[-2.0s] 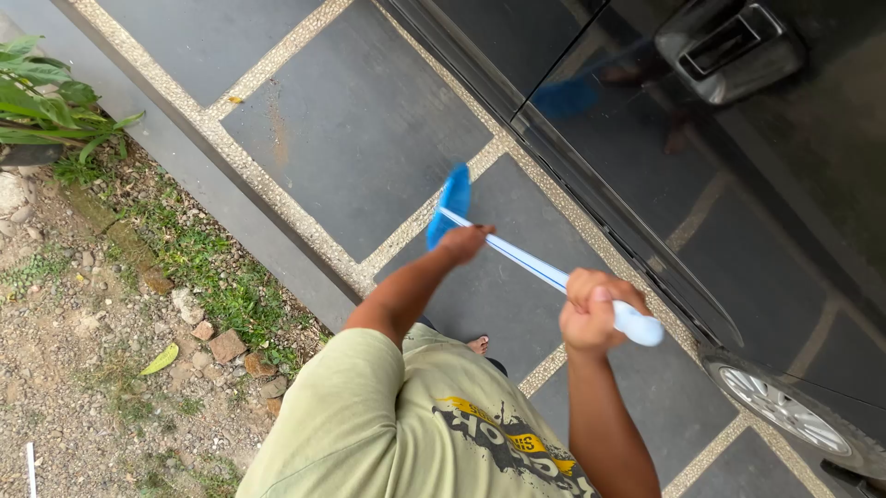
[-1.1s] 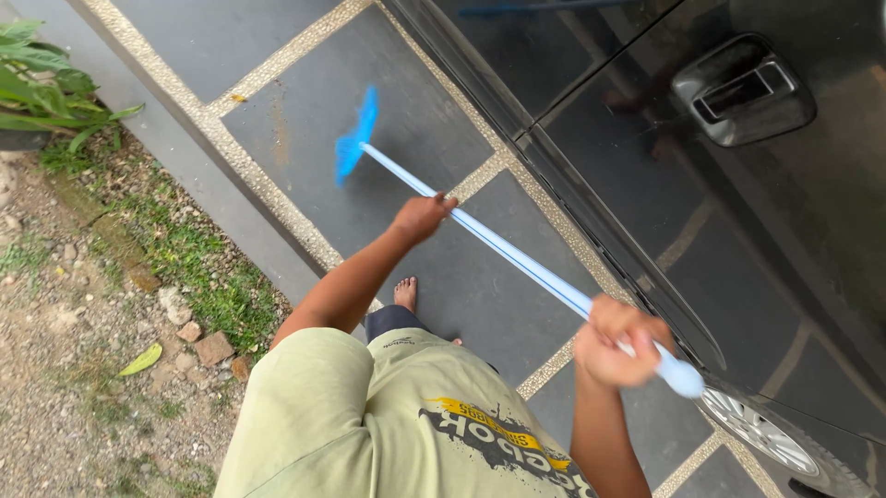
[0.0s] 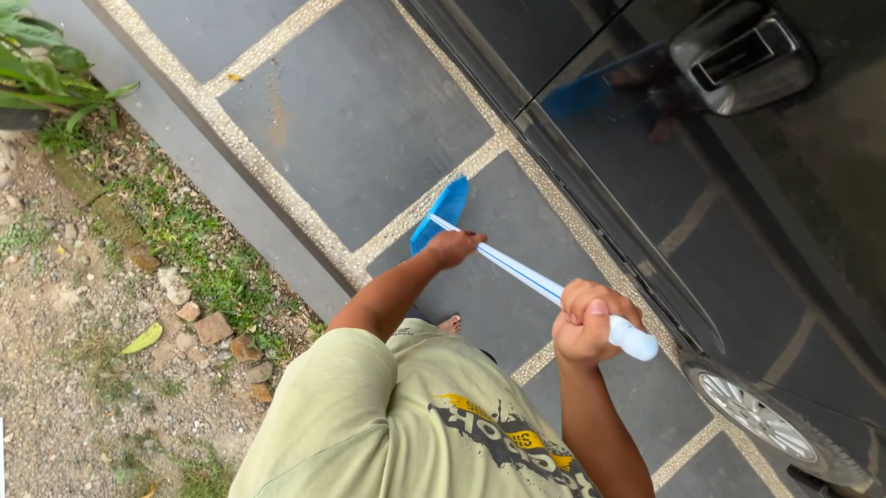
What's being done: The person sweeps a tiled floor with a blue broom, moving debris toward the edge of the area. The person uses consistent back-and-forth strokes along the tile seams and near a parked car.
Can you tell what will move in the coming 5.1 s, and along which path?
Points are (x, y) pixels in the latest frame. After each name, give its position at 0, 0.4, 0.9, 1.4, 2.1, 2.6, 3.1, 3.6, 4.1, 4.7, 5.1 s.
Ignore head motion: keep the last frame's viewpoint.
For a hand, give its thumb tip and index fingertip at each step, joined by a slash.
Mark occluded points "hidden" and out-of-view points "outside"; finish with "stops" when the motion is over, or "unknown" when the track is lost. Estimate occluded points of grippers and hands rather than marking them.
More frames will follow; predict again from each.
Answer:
blue broom with pale blue handle: (487, 250) (449, 214) (473, 213) (620, 341) (528, 185) (467, 95) (565, 227) (529, 232) (457, 128) (416, 110) (451, 130)
left hand: (476, 250)/(483, 243) (438, 215)/(446, 207) (457, 212)/(469, 204) (599, 333)/(608, 327) (510, 207)/(518, 197) (452, 136)/(459, 125) (545, 254)/(557, 248) (527, 260)/(535, 249) (457, 168)/(462, 157) (429, 155)/(427, 139) (473, 173)/(483, 160)
right hand: (595, 303)/(594, 319) (565, 268)/(562, 280) (697, 371)/(682, 374) outside (633, 225)/(631, 248) (594, 151)/(585, 173) (598, 290)/(595, 306) (496, 243)/(500, 257) (464, 130)/(471, 152) (436, 167)/(438, 195) (347, 116)/(359, 124)

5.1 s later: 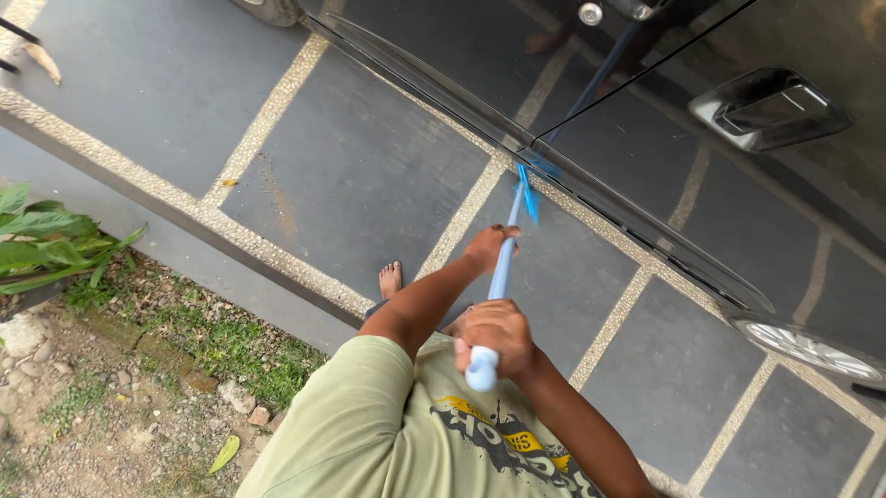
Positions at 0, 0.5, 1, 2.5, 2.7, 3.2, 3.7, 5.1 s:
blue broom with pale blue handle: (507, 250) (402, 199) (332, 224) (414, 239) (381, 218) (332, 186) (389, 222) (534, 392)
small yellow leaf scrap: (230, 183) (230, 183) (230, 183) (230, 183) (230, 183) (100, 144) (185, 153) (185, 153)
left hand: (515, 251)/(519, 234) (416, 206)/(418, 188) (351, 223)/(344, 208) (431, 249)/(429, 231) (401, 229)/(394, 213) (349, 197)/(339, 183) (415, 228)/(397, 223) (517, 345)/(519, 359)
right hand: (462, 336)/(477, 344) (359, 291)/(374, 291) (337, 308)/(356, 307) (474, 263)/(478, 278) (472, 247)/(476, 259) (503, 235)/(503, 245) (654, 225)/(649, 216) (482, 360)/(492, 349)

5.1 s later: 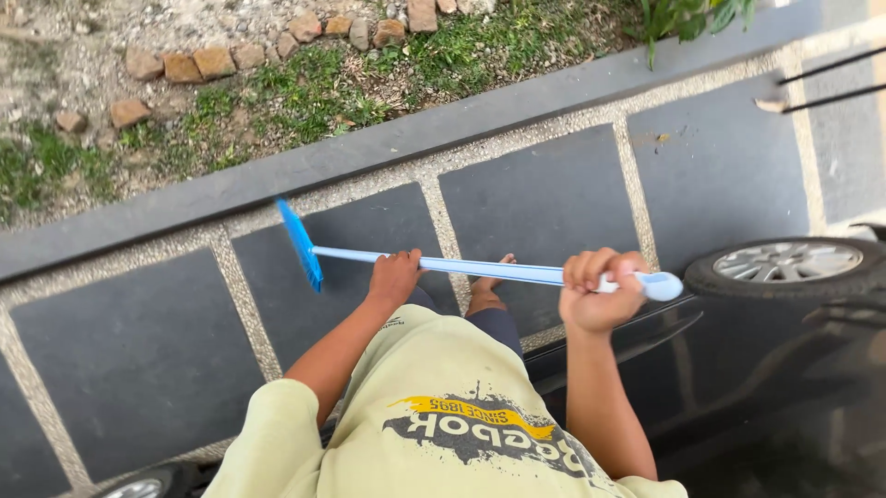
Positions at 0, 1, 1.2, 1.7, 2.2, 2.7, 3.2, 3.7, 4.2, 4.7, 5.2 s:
blue broom with pale blue handle: (431, 263) (678, 234) (694, 246) (516, 272) (577, 248) (669, 264) (515, 254) (546, 239) (673, 265) (601, 255) (746, 184)
left hand: (427, 271)/(414, 263) (647, 236)/(643, 225) (657, 250)/(655, 238) (491, 275)/(480, 271) (553, 248)/(548, 240) (646, 262)/(642, 250) (501, 254)/(489, 246) (533, 228)/(529, 215) (652, 255)/(656, 240) (566, 253)/(560, 245) (680, 186)/(682, 172)
right hand: (626, 265)/(616, 278) outside/(879, 335) outside (721, 264)/(714, 284) (785, 308)/(769, 325) outside outside/(855, 351) (767, 372)/(745, 381) outside outside outside

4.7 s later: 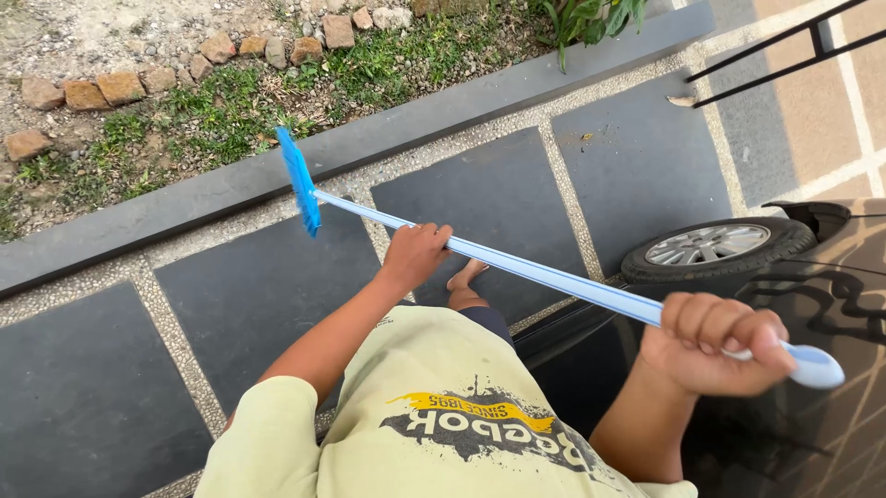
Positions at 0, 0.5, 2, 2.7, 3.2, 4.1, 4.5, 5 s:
blue broom with pale blue handle: (460, 245) (598, 166) (557, 198) (704, 160) (625, 203) (646, 179) (725, 174) (530, 168)
left hand: (450, 249)/(441, 241) (563, 176)/(562, 163) (526, 219)/(516, 212) (661, 182)/(662, 167) (587, 222)/(579, 214) (610, 196)/(607, 187) (687, 191)/(684, 177) (504, 184)/(495, 172)
right hand: (769, 333)/(729, 351) (803, 234)/(785, 252) (745, 179)/(739, 197) outside outside (863, 198)/(846, 217) outside (875, 148)/(826, 178)

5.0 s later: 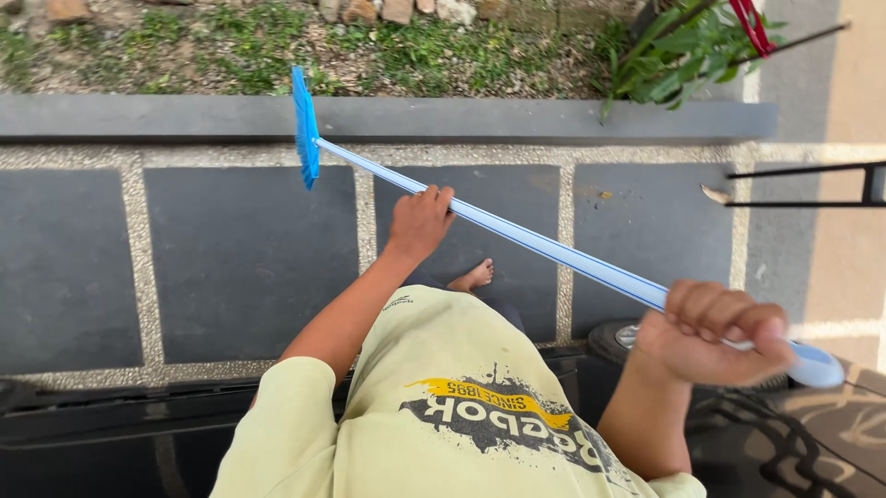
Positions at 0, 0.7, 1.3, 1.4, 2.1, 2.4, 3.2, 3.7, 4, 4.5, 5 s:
blue broom with pale blue handle: (462, 209) (469, 187) (649, 246) (645, 252) (406, 219) (469, 228) (522, 324) (431, 366) (353, 410) (379, 354) (412, 344)
left hand: (453, 214)/(445, 198) (475, 188)/(467, 178) (629, 242)/(634, 224) (624, 246)/(627, 231) (409, 219)/(404, 204) (477, 230)/(477, 214) (496, 333)/(503, 324) (390, 356)/(404, 354) (317, 385)/(325, 393) (361, 327)/(369, 337) (399, 309)/(406, 319)
right hand: (786, 331)/(732, 340) (676, 266)/(649, 285) (883, 475)/(835, 457) outside (618, 305)/(596, 325) (587, 379)/(570, 392) outside outside outside (352, 440)/(328, 436) (258, 458)/(252, 434)

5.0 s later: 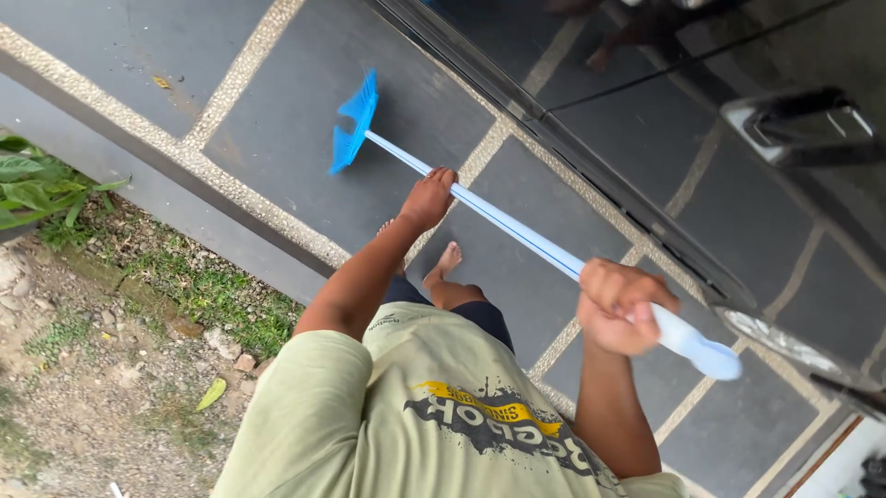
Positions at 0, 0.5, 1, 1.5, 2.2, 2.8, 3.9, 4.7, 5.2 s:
blue broom with pale blue handle: (462, 194) (616, 359) (591, 354) (540, 318) (703, 496) (667, 454) outside outside (719, 469)
left hand: (451, 198)/(452, 184) (585, 335)/(590, 323) (563, 327)/(569, 322) (508, 289)/(514, 279) (661, 461)/(669, 457) (616, 415)/(622, 409) outside outside (655, 430)/(663, 422)
right hand: (639, 306)/(625, 311) outside (688, 491)/(680, 496) (720, 490)/(702, 487) outside outside outside outside outside

